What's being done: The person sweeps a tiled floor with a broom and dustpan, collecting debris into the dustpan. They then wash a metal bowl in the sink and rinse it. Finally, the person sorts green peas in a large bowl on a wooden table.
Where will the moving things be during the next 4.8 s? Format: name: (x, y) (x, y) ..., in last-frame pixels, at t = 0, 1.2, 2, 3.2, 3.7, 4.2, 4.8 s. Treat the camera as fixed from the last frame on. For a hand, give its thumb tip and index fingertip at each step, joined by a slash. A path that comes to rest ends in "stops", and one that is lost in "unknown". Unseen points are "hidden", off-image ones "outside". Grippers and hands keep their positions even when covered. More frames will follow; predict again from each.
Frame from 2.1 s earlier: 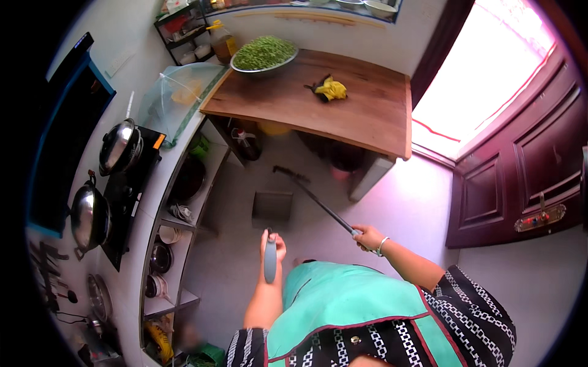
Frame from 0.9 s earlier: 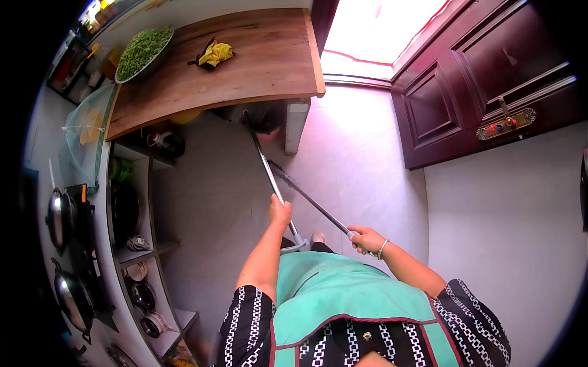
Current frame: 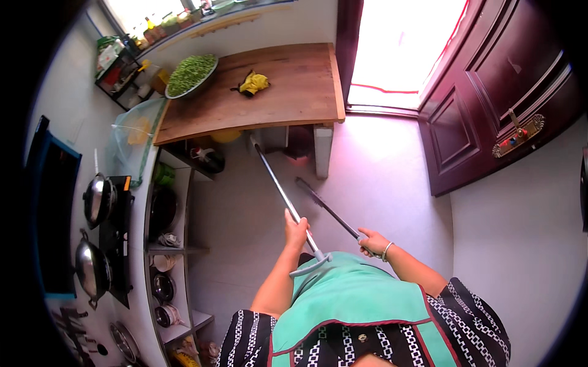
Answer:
grey long-handled broom: (333, 212) (282, 221) (276, 224) (262, 182) (197, 151) (330, 141) (409, 78)
grey long-handled dustpan: (275, 179) (274, 248) (286, 251) (300, 250) (320, 242) (338, 180) (404, 111)
left hand: (302, 219)/(296, 210) (274, 224)/(271, 218) (298, 218)/(295, 212) (279, 200)/(273, 193) (223, 161)/(224, 152) (339, 162)/(332, 159) (391, 105)/(390, 91)
right hand: (360, 241)/(356, 236) (257, 187)/(262, 185) (246, 186)/(251, 174) (266, 198)/(258, 173) (361, 208)/(366, 209) (348, 184)/(352, 179) (396, 95)/(400, 90)

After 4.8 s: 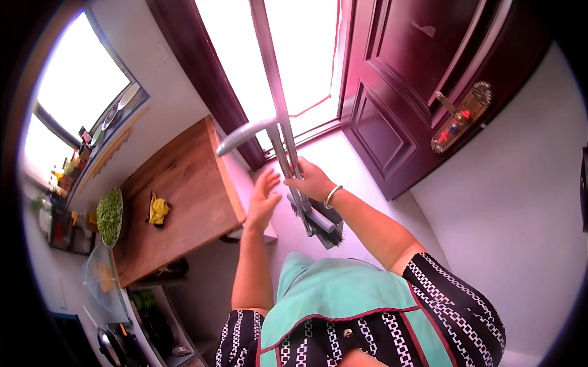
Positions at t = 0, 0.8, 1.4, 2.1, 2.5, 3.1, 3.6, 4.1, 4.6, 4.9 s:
grey long-handled broom: (290, 147) (269, 99) (275, 89) (296, 104) (303, 115) (312, 124) (287, 121) (316, 97) (329, 60) (286, 82)
grey long-handled dustpan: (301, 197) (281, 181) (291, 175) (265, 185) (259, 192) (270, 184) (252, 181) (263, 180) (257, 188) (257, 188)
pink mesh door curtain: (285, 60) (285, 60) (316, 49) (431, 56) (431, 56) (431, 56) (431, 56) (431, 56) (431, 56) hidden
left hand: (286, 193)/(278, 173) (281, 99)/(279, 96) (283, 101)/(281, 98) (296, 119)/(292, 118) (311, 132)/(299, 134) (317, 129)/(306, 132) (286, 136)/(284, 141) (283, 133)/(286, 135) (303, 103)/(308, 105) (281, 83)/(286, 83)
right hand: (284, 184)/(288, 169) (289, 95)/(283, 94) (288, 91)/(284, 88) (307, 108)/(300, 106) (306, 122)/(302, 122) (314, 127)/(304, 121) (294, 123)/(285, 120) (317, 98)/(314, 99) (330, 53)/(327, 61) (291, 71)/(287, 76)

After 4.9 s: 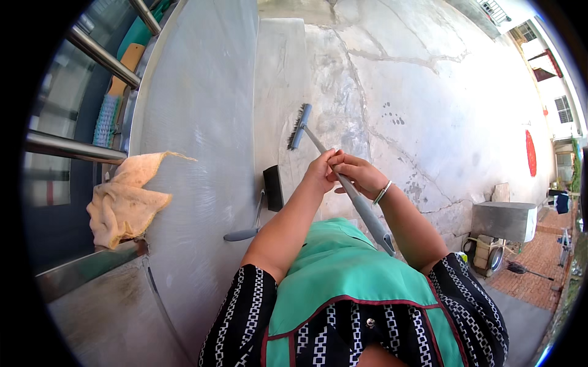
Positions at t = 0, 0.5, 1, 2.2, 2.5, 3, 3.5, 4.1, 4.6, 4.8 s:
grey long-handled broom: (333, 163) (285, 110) (289, 88) (309, 66) (300, 64) (301, 60) (311, 105) (277, 136) (232, 192) (233, 200)
left hand: (334, 150)/(343, 153) (277, 133)/(279, 135) (270, 117)/(274, 119) (314, 82)/(318, 85) (306, 76)/(311, 78) (307, 70)/(309, 73) (320, 120)/(322, 124) (275, 133)/(288, 136) (234, 192)/(235, 177) (246, 203)/(238, 187)
right hand: (343, 166)/(335, 165) (310, 125)/(309, 128) (307, 95)/(308, 97) (315, 80)/(310, 82) (307, 73)/(305, 75) (306, 69)/(305, 70) (319, 121)/(317, 121) (278, 147)/(275, 140) (231, 189)/(228, 183) (232, 201)/(232, 194)

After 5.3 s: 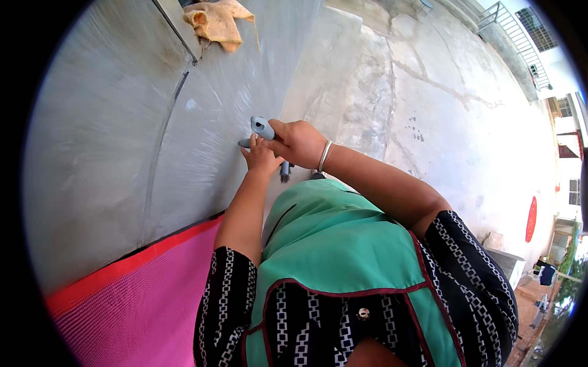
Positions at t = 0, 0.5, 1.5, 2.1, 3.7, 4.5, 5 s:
grey long-handled broom: (273, 145) (249, 116) (297, 75) (278, 109) outside hidden hidden
grey long-handled dustpan: (271, 156) (282, 136) (286, 109) (273, 118) outside hidden hidden
pink mesh door curtain: (138, 307) (138, 307) hidden hidden hidden outside outside
left hand: (284, 151)/(272, 134) (282, 144)/(276, 139) (296, 94)/(288, 86) (275, 128)/(264, 109) outside outside (70, 311)/(68, 307)
right hand: (269, 145)/(270, 133) (272, 146)/(272, 134) (294, 81)/(294, 72) (284, 113)/(287, 89) outside outside (72, 318)/(69, 314)

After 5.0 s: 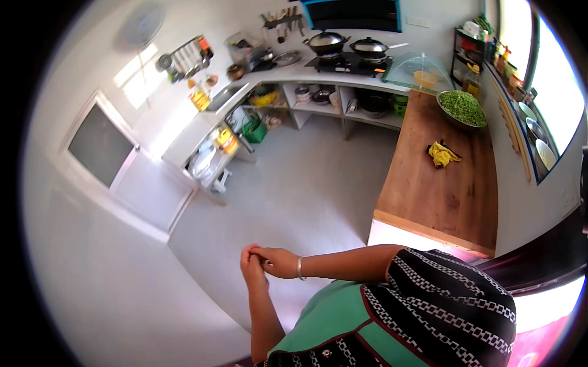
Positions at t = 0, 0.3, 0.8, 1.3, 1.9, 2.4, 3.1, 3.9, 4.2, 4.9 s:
large steel basin: (287, 60) (287, 60) (287, 60) (287, 60) (287, 60) (287, 60) (276, 61) (254, 66) (244, 71) (232, 91)
left hand: (256, 255)/(257, 246) (282, 187)/(286, 182) (276, 122)/(279, 119) (277, 90)/(280, 90) (260, 76)/(261, 75) (271, 72)/(271, 74) (272, 70)/(272, 71) (246, 79)/(247, 80) (239, 84)/(239, 86) (207, 102)/(206, 102)
right hand: (263, 265)/(253, 255) (284, 192)/(278, 182) (276, 124)/(274, 119) (274, 92)/(276, 89) (260, 75)/(258, 74) (286, 64)/(291, 63) (292, 64)/(294, 65) (292, 67)/(294, 68) (273, 72)/(274, 77) (240, 88)/(242, 91)

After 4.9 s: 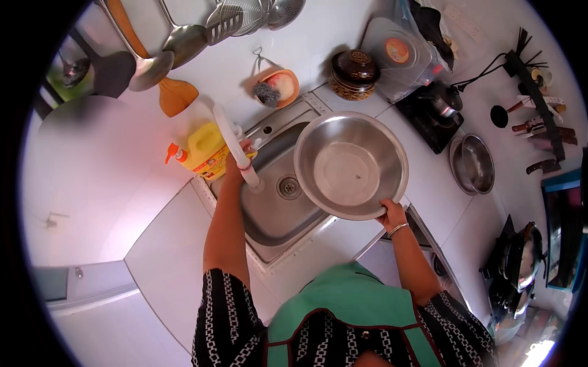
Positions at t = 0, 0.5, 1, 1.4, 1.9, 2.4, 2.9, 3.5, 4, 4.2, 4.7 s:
large steel basin: (351, 166) (342, 153) (346, 163) (350, 165) (309, 174) (283, 188) stops
white plastic faucet: (233, 145) (248, 140) (241, 141) (248, 140) stops
left hand: (252, 152)/(249, 143) (246, 159)/(246, 153) (236, 156)/(240, 149) (259, 154)/(261, 148) (232, 177)/(233, 171) (252, 224)/(240, 212) (249, 213)/(244, 205) (358, 234)/(360, 225) (394, 257)/(396, 247) (349, 230)/(351, 219) (231, 35)/(233, 28)
right hand: (383, 198)/(379, 199) (376, 185)/(373, 187) (379, 193)/(378, 191) (383, 192)/(383, 188) (347, 188)/(347, 187) (322, 196)/(328, 195) (335, 197)/(336, 189) (386, 243)/(383, 234) (405, 265)/(402, 255) (375, 247)/(369, 234) outside

